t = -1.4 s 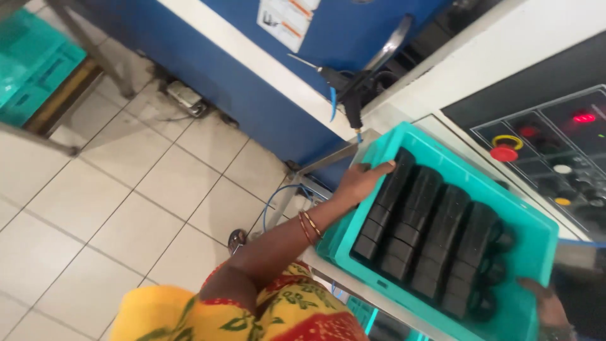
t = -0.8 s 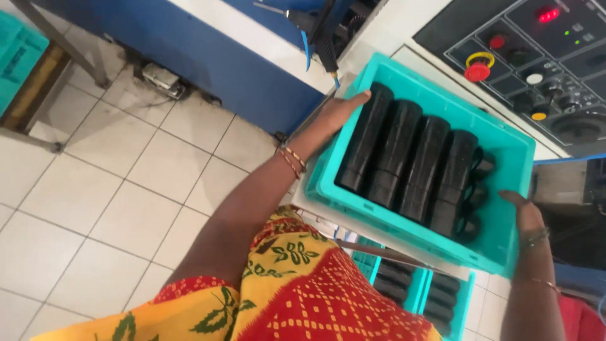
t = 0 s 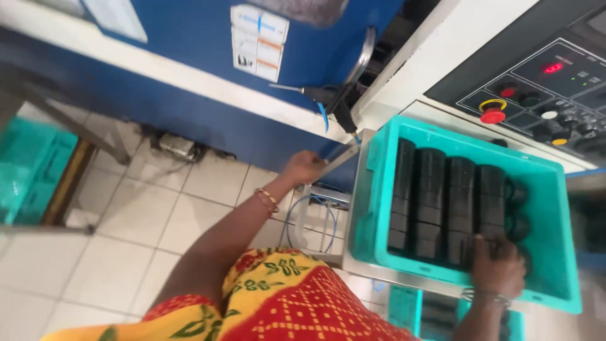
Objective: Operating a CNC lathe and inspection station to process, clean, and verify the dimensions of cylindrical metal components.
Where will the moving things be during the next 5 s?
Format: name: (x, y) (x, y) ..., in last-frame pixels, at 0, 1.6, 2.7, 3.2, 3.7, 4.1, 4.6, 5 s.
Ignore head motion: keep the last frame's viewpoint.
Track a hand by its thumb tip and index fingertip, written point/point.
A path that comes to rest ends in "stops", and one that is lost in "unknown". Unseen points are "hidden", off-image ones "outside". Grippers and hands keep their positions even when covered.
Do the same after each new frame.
black air blow gun with blue hose: (331, 100) hidden (411, 102) (314, 90) (165, 23) (111, 9) (41, 6) (83, 61)
blue sliding lathe door: (256, 47) (256, 47) (281, 48) (231, 38) outside outside outside outside
black metal ring: hidden (507, 255) (542, 255) (476, 237) (458, 227) (477, 242) (472, 211) (301, 90)
right hand: (477, 240)/(499, 241) (491, 247)/(500, 248) (575, 270)/(556, 269) (466, 237)/(475, 243) (453, 230)/(476, 233) (474, 233)/(477, 246) (489, 234)/(482, 217) (310, 98)/(316, 76)

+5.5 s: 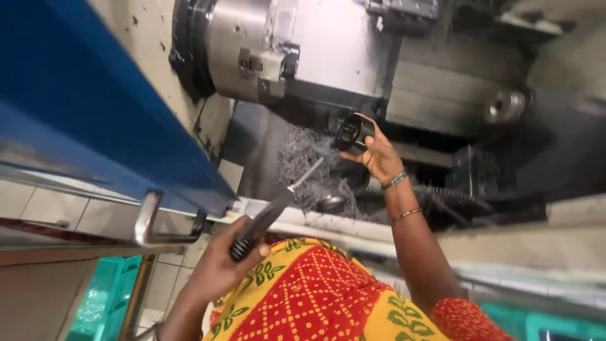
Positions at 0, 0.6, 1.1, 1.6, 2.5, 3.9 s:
black air blow gun with blue hose: (262, 223) (271, 171) (276, 154) (269, 185) (285, 172) (303, 52)
black metal ring: (353, 134) (309, 40) (297, 28) (296, 21) (326, 33) (405, 160)
machined black metal ring: (290, 62) (290, 62) (283, 53) (286, 47) (313, 56) (379, 181)
left hand: (271, 253)/(265, 242) (289, 191)/(264, 181) (293, 174)/(270, 164) (290, 206)/(275, 188) (303, 200)/(282, 188) (320, 71)/(295, 65)
right hand: (366, 140)/(355, 117) (337, 31)/(299, 43) (325, 17)/(283, 31) (324, 8)/(282, 26) (351, 22)/(313, 36) (436, 156)/(395, 153)

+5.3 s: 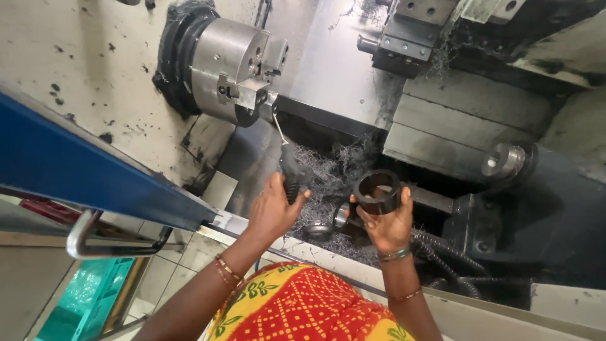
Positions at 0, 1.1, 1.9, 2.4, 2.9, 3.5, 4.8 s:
black air blow gun with blue hose: (290, 170) (294, 149) (278, 249) (79, 282) (99, 289) (102, 286) (97, 279)
black metal ring: (379, 191) (388, 200) (352, 174) (295, 118) (288, 106) (286, 100) (288, 98)
machined black metal ring: (345, 216) (357, 223) (342, 205) (301, 146) (294, 135) (295, 134) hidden
left hand: (306, 194)/(282, 180) (301, 181)/(290, 166) (264, 287)/(271, 254) (109, 275)/(80, 259) (113, 274)/(115, 263) (121, 267)/(101, 255) (120, 260)/(99, 258)
right hand: (410, 187)/(370, 179) (420, 198)/(384, 187) (379, 169)/(348, 166) (302, 124)/(295, 107) (290, 109)/(288, 99) (284, 106)/(291, 95) (285, 106)/(299, 93)

